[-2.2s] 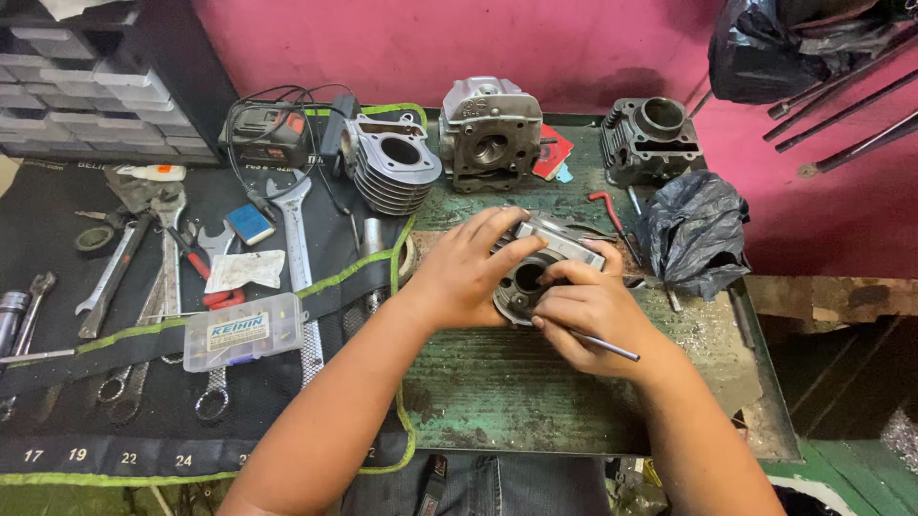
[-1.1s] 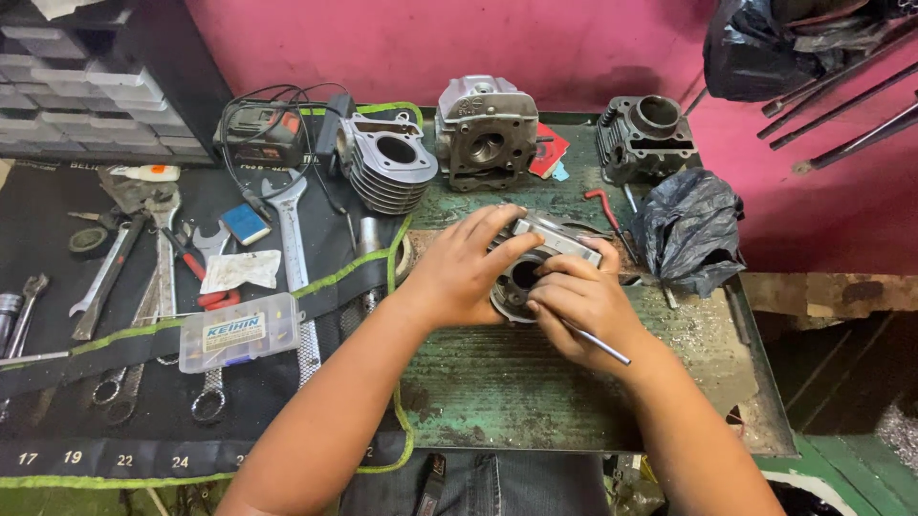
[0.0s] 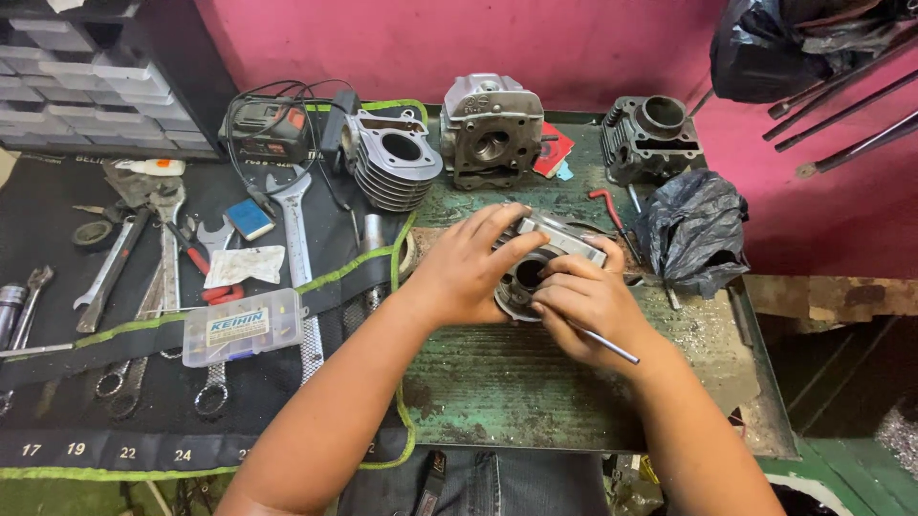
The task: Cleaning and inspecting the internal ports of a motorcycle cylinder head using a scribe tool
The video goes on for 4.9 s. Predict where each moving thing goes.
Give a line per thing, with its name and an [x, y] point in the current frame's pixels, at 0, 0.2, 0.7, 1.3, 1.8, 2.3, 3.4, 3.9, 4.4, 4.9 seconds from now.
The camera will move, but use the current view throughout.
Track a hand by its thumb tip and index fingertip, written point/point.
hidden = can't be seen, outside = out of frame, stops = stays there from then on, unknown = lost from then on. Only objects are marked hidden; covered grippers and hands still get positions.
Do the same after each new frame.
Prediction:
thin metal scribe tool: [588, 333] [589, 334] [599, 331] [621, 316] [625, 311] [610, 305] [616, 303] [604, 309] [605, 317] [608, 318]
left hand: [514, 307]/[544, 235] [513, 306]/[545, 235] [520, 314]/[547, 233] [521, 301]/[531, 230] [526, 318]/[549, 226] [522, 321]/[538, 226] [533, 310]/[518, 247] [534, 313]/[530, 215] [533, 310]/[530, 215] unknown
right hand: [534, 307]/[537, 307] [539, 314]/[544, 317] [543, 307]/[552, 316] [586, 300]/[582, 290] [581, 296]/[585, 298] [565, 291]/[565, 298] [579, 281]/[572, 286] [561, 291]/[560, 299] [556, 295]/[560, 305] [559, 294]/[570, 311]

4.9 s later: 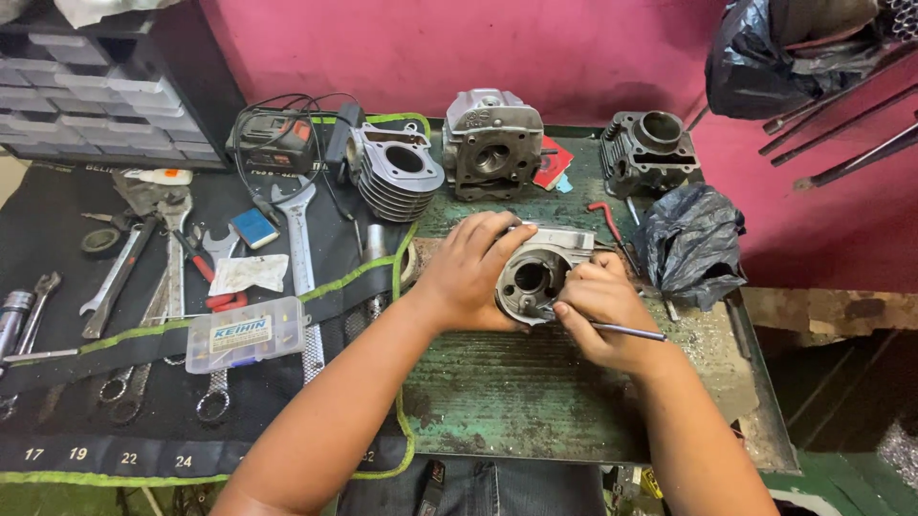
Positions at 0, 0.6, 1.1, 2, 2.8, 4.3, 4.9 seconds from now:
right hand: [556, 304]/[567, 320] [550, 312]/[559, 322] [546, 324]/[560, 332] [550, 314]/[552, 309] [546, 318]/[554, 316] [546, 316]/[553, 315] [558, 307]/[570, 313]

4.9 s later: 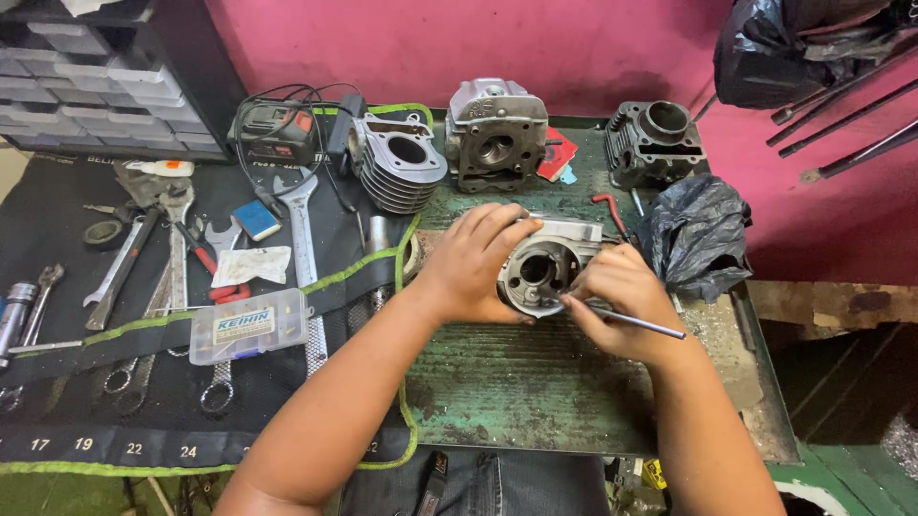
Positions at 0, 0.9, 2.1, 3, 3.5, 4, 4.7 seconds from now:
silver finned cylinder head: [546, 267] [538, 246] [540, 245] [550, 263] stops
thin metal scribe tool: [614, 315] [621, 303] [602, 272] [628, 267] [645, 328] [577, 312] [562, 319]
left hand: [536, 320]/[537, 221] [536, 301]/[514, 217] [558, 302]/[506, 237] [529, 261]/[528, 197] [520, 245]/[520, 202] stops
right hand: [563, 300]/[576, 306] [574, 279]/[575, 278] [579, 254]/[596, 252] [586, 252]/[616, 253] [622, 298]/[599, 271] [549, 281]/[555, 283] [531, 288]/[537, 292]

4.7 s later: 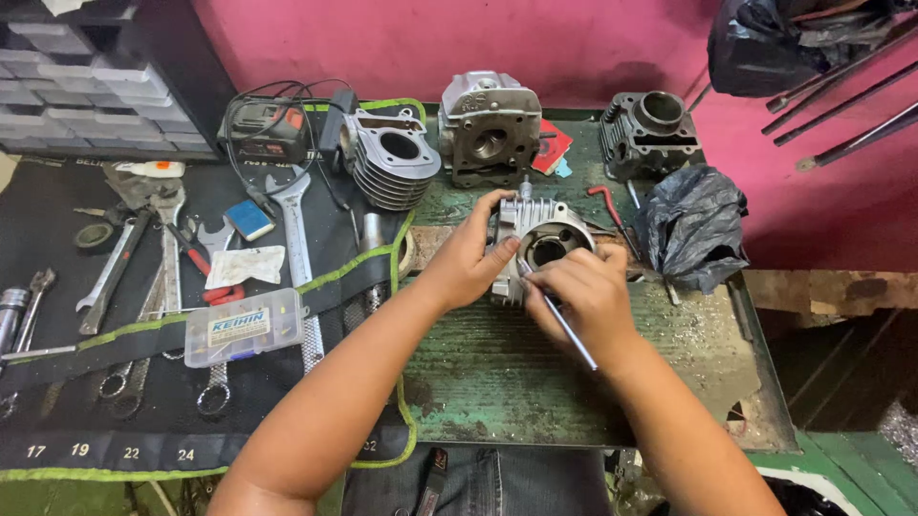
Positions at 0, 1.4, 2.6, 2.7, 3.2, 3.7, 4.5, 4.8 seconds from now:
thin metal scribe tool: [558, 314] [563, 316] [560, 316] [565, 308] [567, 312] [571, 313] stops
right hand: [526, 283]/[532, 287] [540, 279]/[541, 283] [529, 279]/[529, 278] [539, 271]/[542, 271] [542, 270]/[544, 272] [548, 267]/[548, 273] [559, 261]/[560, 265] [558, 264]/[557, 267]

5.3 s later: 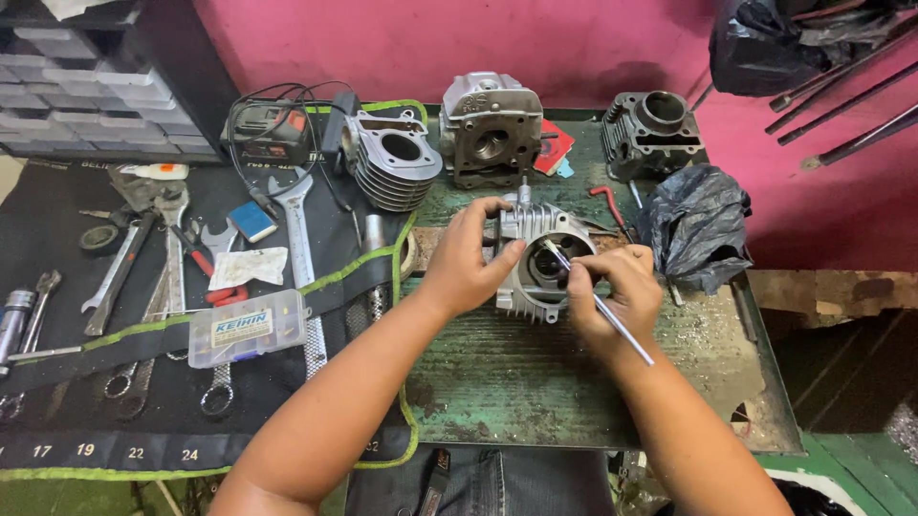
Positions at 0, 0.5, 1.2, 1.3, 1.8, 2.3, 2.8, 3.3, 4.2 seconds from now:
thin metal scribe tool: [600, 304] [596, 289] [564, 302] [569, 298] [569, 301] [572, 297] [578, 297] [565, 304] [573, 293]
left hand: [521, 247]/[506, 208] [507, 226]/[481, 211] [504, 228]/[473, 220] [505, 227]/[474, 220] [507, 228]/[475, 221] [509, 228]/[494, 194] [528, 334]/[528, 208] [529, 331]/[525, 211] [529, 329]/[523, 215]
right hand: [576, 265]/[572, 264] [574, 262]/[568, 257] [530, 274]/[527, 269] [536, 273]/[534, 267] [539, 275]/[536, 272] [541, 272]/[537, 269] [545, 279]/[543, 264] [536, 272]/[526, 267] [549, 264]/[537, 261]

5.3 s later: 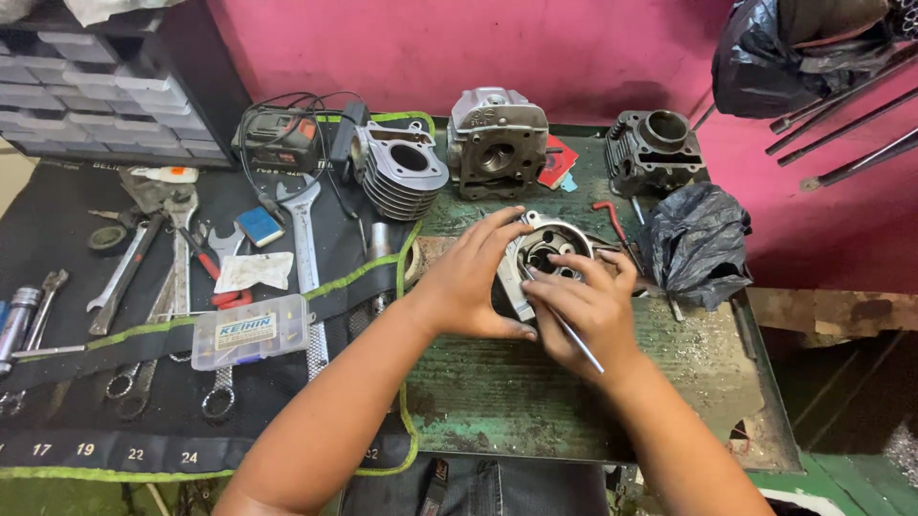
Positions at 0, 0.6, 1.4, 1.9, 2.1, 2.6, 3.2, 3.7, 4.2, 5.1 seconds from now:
thin metal scribe tool: [564, 322] [577, 316] [587, 314] [584, 310] [578, 313] [582, 315] [583, 313] [593, 303] [582, 313] [618, 301]
right hand: [533, 292]/[524, 294] [545, 280]/[537, 281] [553, 280]/[547, 285] [556, 277]/[553, 282] [549, 284]/[546, 287] [549, 279]/[546, 282] [549, 279]/[544, 282] [567, 269]/[563, 267] [555, 278]/[550, 277] [588, 273]/[582, 272]

